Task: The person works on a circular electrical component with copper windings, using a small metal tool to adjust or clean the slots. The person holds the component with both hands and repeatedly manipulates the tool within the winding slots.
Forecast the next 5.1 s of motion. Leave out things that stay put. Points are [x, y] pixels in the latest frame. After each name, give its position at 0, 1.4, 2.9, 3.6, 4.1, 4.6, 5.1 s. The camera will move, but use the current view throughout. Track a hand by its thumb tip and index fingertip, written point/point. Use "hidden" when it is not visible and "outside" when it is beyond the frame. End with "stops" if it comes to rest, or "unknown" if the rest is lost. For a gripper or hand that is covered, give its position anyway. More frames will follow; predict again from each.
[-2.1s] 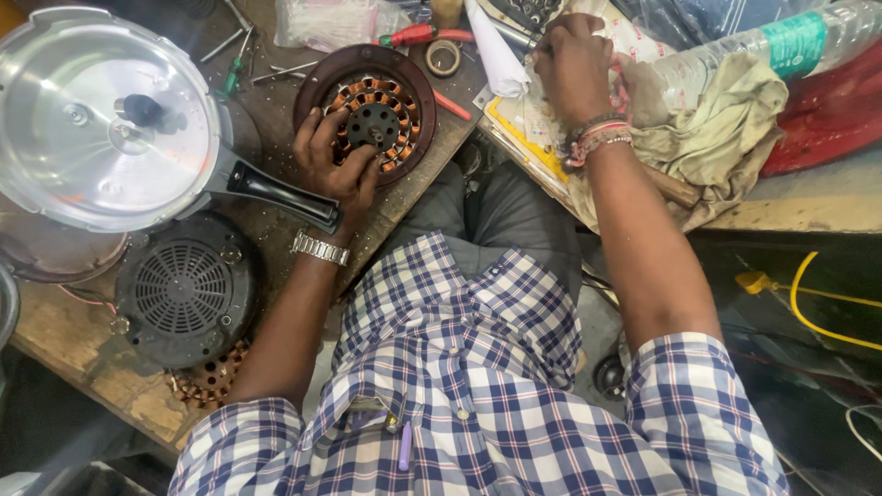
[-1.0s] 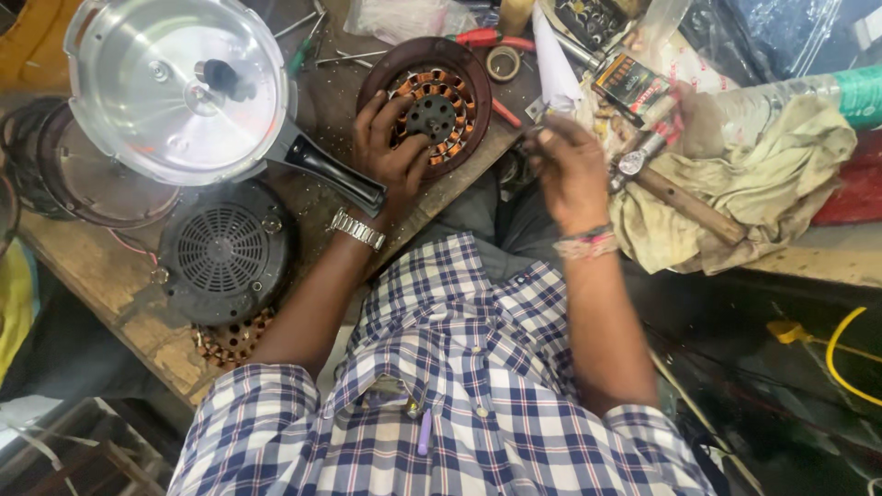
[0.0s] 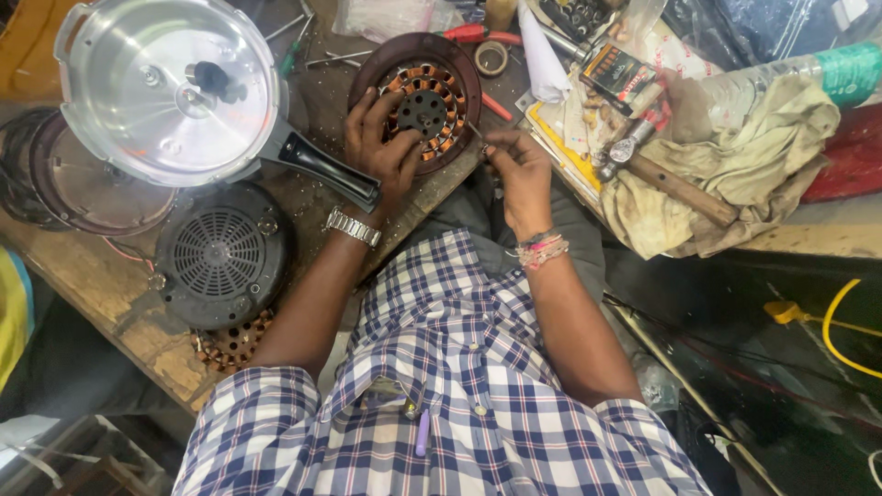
copper-wound stator in round maroon housing: [420, 106] [438, 92] [459, 99] [457, 93] [441, 82] [449, 77] [452, 79]
small thin metal tool: [477, 134] [502, 120] [516, 134] [493, 130] [497, 110] [502, 113] [504, 118]
left hand: [420, 146]/[417, 141] [439, 125]/[434, 115] [451, 132]/[450, 124] [451, 128]/[448, 121] [435, 110]/[432, 98] [444, 115]/[443, 104] [445, 117]/[446, 107]
right hand: [491, 150]/[490, 137] [508, 118]/[506, 110] [519, 142]/[527, 132] [502, 135]/[505, 128] [507, 121]/[511, 113] [516, 125]/[519, 119] [518, 129]/[520, 122]

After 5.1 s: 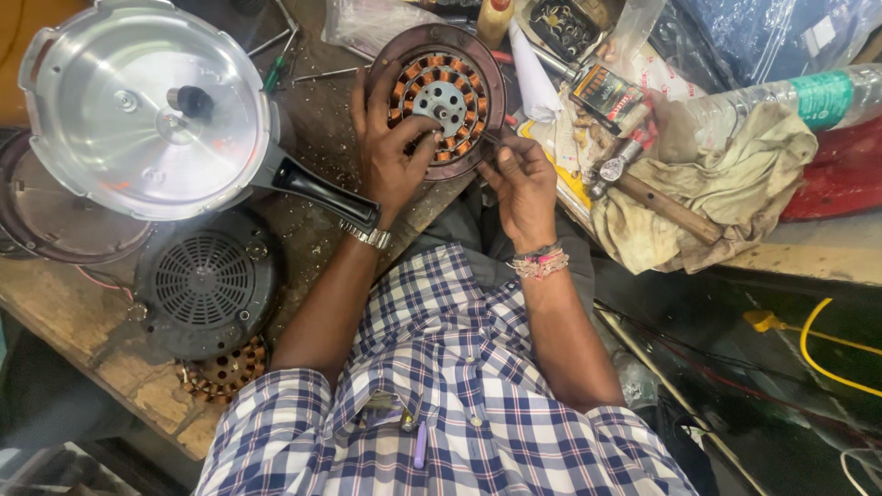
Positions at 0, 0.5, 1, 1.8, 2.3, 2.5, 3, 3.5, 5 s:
small thin metal tool: [491, 139] [493, 140] [494, 139] [495, 136] [494, 137] [496, 137] [483, 145] [495, 146] [460, 116]
left hand: [432, 139]/[433, 130] [431, 139]/[431, 133] [430, 143]/[435, 133] [432, 136]/[437, 128] [440, 137]/[441, 128] [443, 137]/[444, 129] [442, 139]/[446, 132] [438, 147]/[435, 144] [452, 138]/[447, 136]
right hand: [505, 150]/[507, 144] [506, 151]/[506, 146] [507, 151]/[507, 143] [506, 149]/[506, 141] [507, 148]/[506, 141] [505, 148]/[504, 142] [492, 153]/[497, 146] [504, 158]/[511, 148] [470, 137]/[468, 120]

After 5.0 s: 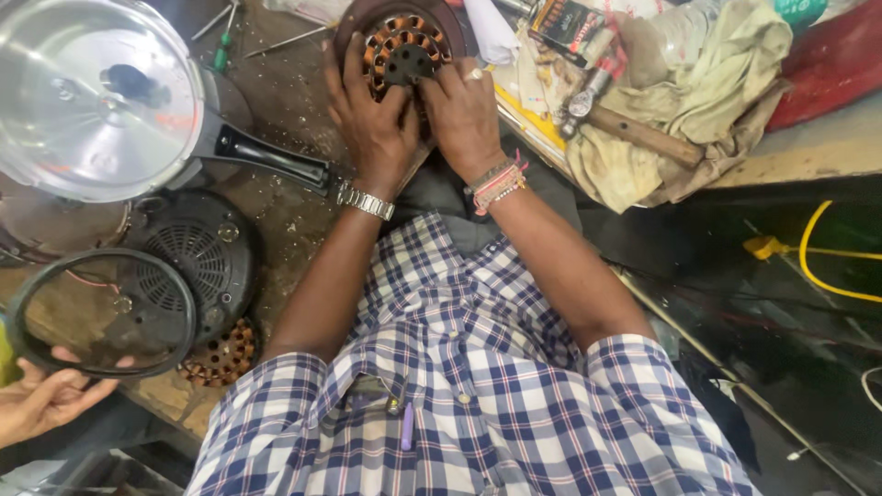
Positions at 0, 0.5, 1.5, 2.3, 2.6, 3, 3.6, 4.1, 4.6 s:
copper-wound stator in round maroon housing: [404, 58] [409, 63] [411, 67] [409, 66] [410, 64] [410, 66] [405, 63] [399, 83] [408, 59]
small thin metal tool: [418, 80] [425, 82] [438, 96] [422, 88] [422, 85] [424, 87] [465, 75] [457, 114] [476, 74]
left hand: [414, 104]/[408, 103] [415, 108]/[408, 107] [410, 108]/[407, 104] [412, 103]/[407, 102] [412, 105]/[407, 103] [412, 107]/[407, 104] [410, 107]/[404, 99] [377, 91]/[322, 49] [385, 70]/[352, 29]
right hand: [431, 101]/[426, 82] [438, 93]/[434, 84] [449, 104]/[447, 91] [432, 101]/[427, 83] [433, 101]/[427, 84] [431, 98]/[428, 83] [481, 95]/[482, 90] [472, 122]/[470, 115] [481, 83]/[481, 77]

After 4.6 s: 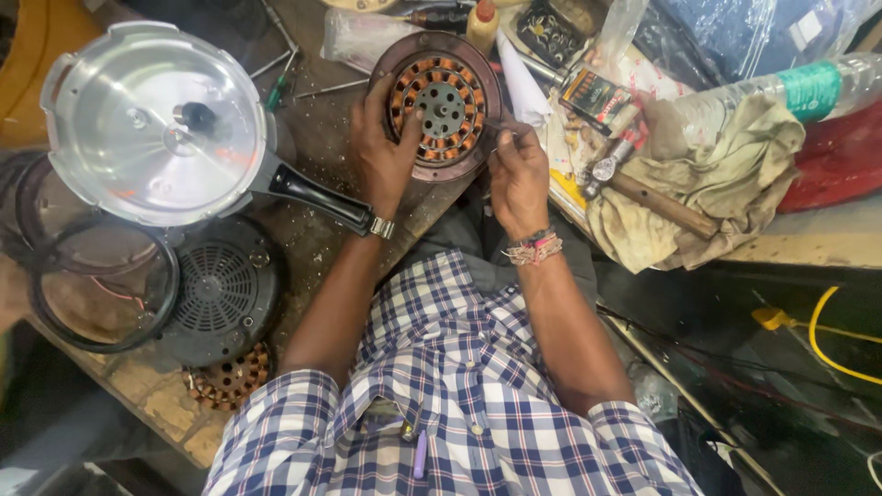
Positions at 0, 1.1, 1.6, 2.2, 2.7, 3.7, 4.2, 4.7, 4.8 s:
copper-wound stator in round maroon housing: [437, 106] [436, 126] [439, 115] [442, 109] stops
small thin metal tool: [499, 124] [486, 167] [477, 145] [453, 143] [461, 140] [509, 126] [505, 129] [500, 114] [484, 109]
left hand: [415, 114]/[388, 76] [438, 153]/[418, 93] [435, 137]/[437, 70] [439, 138]/[432, 67] stops
right hand: [504, 132]/[503, 127] [496, 160]/[499, 151] [481, 157]/[483, 147] [456, 152]/[463, 141] [470, 147]/[473, 135] [524, 132]/[526, 118] [520, 134]/[527, 128] [506, 127]/[512, 110] [495, 122]/[495, 106]

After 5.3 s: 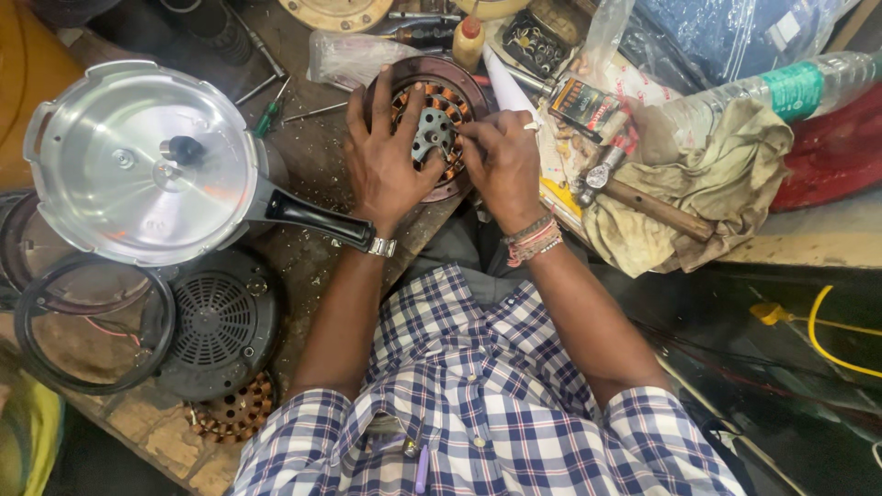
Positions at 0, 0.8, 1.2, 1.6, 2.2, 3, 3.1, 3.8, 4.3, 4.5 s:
small thin metal tool: [453, 131] [451, 133] [449, 134] [448, 132] [446, 134] [457, 140] [458, 140] [453, 116] [446, 104] [445, 104]
right hand: [465, 139]/[465, 128] [454, 139]/[465, 132] [447, 138]/[457, 131] [443, 135]/[461, 133] [445, 133]/[457, 134] [457, 135]/[467, 140] [460, 137]/[469, 139] [465, 130]/[455, 118] stops

